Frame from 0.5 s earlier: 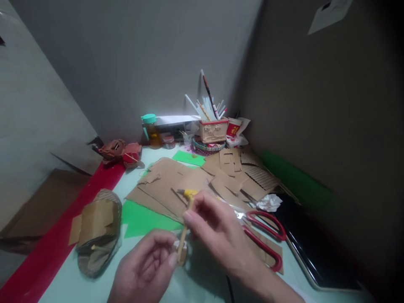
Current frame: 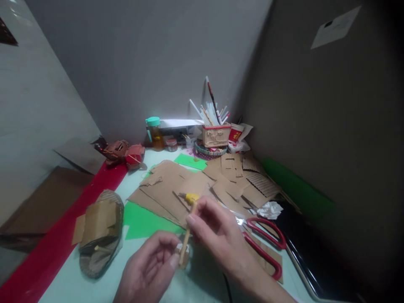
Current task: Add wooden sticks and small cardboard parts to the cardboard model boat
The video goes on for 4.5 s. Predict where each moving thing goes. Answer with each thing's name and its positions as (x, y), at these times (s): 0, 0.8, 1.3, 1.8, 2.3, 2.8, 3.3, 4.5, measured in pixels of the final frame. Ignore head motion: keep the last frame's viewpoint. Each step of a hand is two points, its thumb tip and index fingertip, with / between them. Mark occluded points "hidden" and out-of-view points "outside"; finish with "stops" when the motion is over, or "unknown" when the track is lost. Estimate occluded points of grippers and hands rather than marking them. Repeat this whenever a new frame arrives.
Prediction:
thin wooden stick: (187, 235) (179, 239) (173, 248) (142, 246) (158, 265) (150, 286) (167, 244) (166, 245)
right hand: (187, 215)/(195, 225) (177, 245)/(188, 260) (170, 258)/(176, 262) (191, 216)/(191, 224) (163, 272)/(163, 270) (155, 290)/(156, 297) (169, 248)/(174, 258) (170, 245)/(174, 256)

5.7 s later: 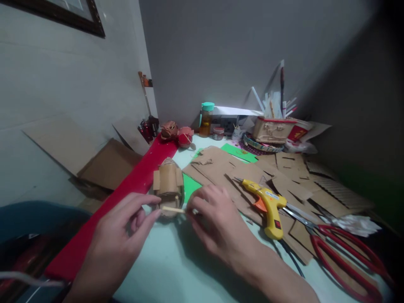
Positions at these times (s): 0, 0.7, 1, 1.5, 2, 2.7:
thin wooden stick: (175, 210) (177, 205) (176, 205) (179, 203) (230, 168) (259, 194)
small cardboard paddle blade: hidden hidden hidden hidden (233, 201) (265, 225)
left hand: (158, 208)/(157, 204) (168, 205)/(169, 205) (168, 204)/(168, 206) (154, 204)/(150, 201) (146, 203)/(138, 200) (172, 192)/(170, 174)
right hand: (190, 212)/(188, 217) (191, 207)/(190, 214) (188, 205)/(188, 211) (194, 205)/(191, 212) (230, 178)/(228, 188) (260, 201)/(258, 211)

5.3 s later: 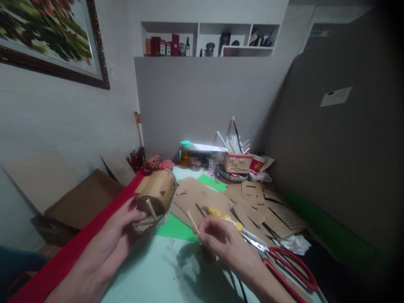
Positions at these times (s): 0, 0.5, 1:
thin wooden stick: (194, 225) (162, 258) (171, 256)
cardboard model boat: (155, 199) (160, 201) (164, 203)
right hand: (197, 230)/(201, 239) (184, 267)/(181, 262) (201, 249)/(201, 247)

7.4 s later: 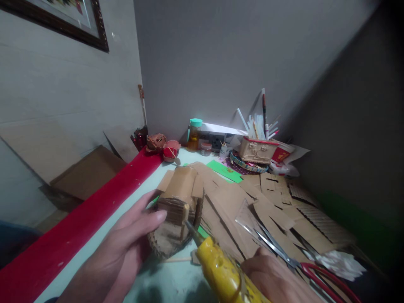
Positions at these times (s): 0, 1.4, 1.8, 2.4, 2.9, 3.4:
yellow hot glue gun: hidden hidden hidden (304, 224) (252, 222) (245, 230)
cardboard model boat: (177, 211) (176, 211) (176, 211) (164, 197) (153, 185) (163, 194)

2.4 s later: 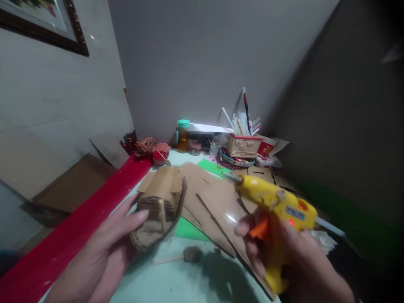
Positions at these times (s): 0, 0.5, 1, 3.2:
yellow hot glue gun: (279, 209) (238, 213) (233, 222) (242, 219)
thin wooden stick: (169, 260) (169, 260) (169, 260) (181, 236)
small cardboard paddle blade: (193, 254) (193, 254) (193, 254) (213, 249)
cardboard model boat: (151, 199) (139, 188) (149, 196) (173, 218)
right hand: (271, 216)/(246, 221) (228, 222)/(238, 253) (229, 244)/(237, 262) (211, 248)/(204, 249)

